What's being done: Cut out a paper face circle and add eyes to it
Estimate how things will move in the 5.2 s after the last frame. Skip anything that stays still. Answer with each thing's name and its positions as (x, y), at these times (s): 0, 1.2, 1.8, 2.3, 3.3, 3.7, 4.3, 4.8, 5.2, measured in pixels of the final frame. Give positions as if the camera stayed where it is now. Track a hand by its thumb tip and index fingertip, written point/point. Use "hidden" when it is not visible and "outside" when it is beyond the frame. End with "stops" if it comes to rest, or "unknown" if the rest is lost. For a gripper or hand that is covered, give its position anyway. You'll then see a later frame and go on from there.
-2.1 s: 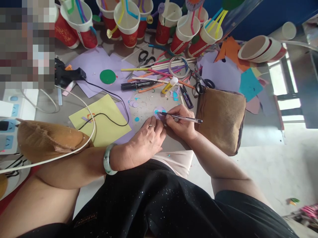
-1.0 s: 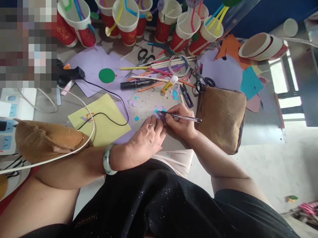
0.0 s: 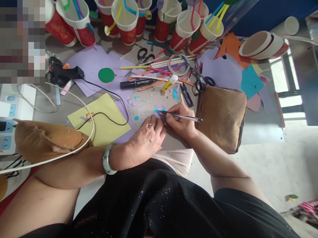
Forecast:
thin ballpoint pen: (180, 116) (181, 116) (180, 116) (179, 116) (180, 116) (181, 116) (180, 116) (191, 113) (189, 113)
right hand: (166, 114)/(169, 115) (168, 112)/(171, 114) (166, 114)/(168, 115) (165, 114)/(167, 115) (167, 113)/(169, 114) (167, 114)/(170, 115) (167, 113)/(169, 114) (175, 111)/(178, 113) (175, 110)/(177, 113)

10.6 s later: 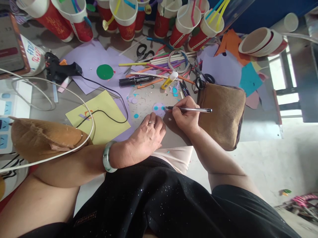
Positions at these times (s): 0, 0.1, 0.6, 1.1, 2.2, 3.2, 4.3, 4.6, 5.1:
thin ballpoint pen: (188, 109) (188, 109) (189, 110) (189, 110) (186, 112) (204, 106) (189, 112) (187, 110) hidden
left hand: (159, 141)/(163, 120) (159, 141)/(163, 121) (159, 141)/(162, 120) (159, 140)/(162, 121) (159, 140)/(162, 121) (159, 141)/(161, 122) (160, 138)/(158, 124) stops
right hand: (174, 107)/(176, 110) (174, 107)/(176, 109) (174, 107)/(176, 109) (173, 107)/(177, 110) (170, 108)/(173, 109) (190, 98)/(184, 96) (188, 101)/(182, 97) (192, 102)/(183, 97) (196, 97)/(185, 95)

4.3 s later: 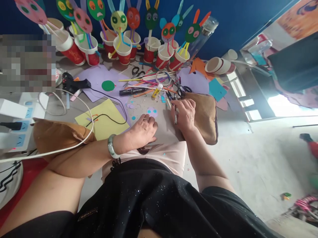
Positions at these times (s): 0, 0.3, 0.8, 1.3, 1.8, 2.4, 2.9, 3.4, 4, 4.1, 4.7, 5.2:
thick black marker: (133, 92) (133, 92) (133, 92) (133, 92) (133, 92) (132, 92) (163, 84) (174, 103) (171, 110) stops
right hand: (173, 105)/(169, 103) (177, 106)/(170, 103) (180, 103)/(172, 102) (182, 86)/(177, 86) (160, 86)/(158, 87) (134, 92)/(136, 92) (149, 90)/(154, 85) (166, 103)/(166, 100) (158, 112)/(160, 109) stops

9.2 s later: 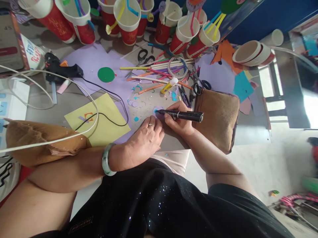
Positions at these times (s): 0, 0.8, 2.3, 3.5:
thick black marker: (180, 115) (180, 115) (181, 114) (172, 117)
left hand: (159, 143)/(161, 123) (159, 142)/(163, 123) (159, 143)/(162, 123) (176, 130)/(169, 133)
right hand: (164, 113)/(168, 113) (163, 113)/(166, 113) (167, 114)/(169, 113) (166, 122)/(160, 110)

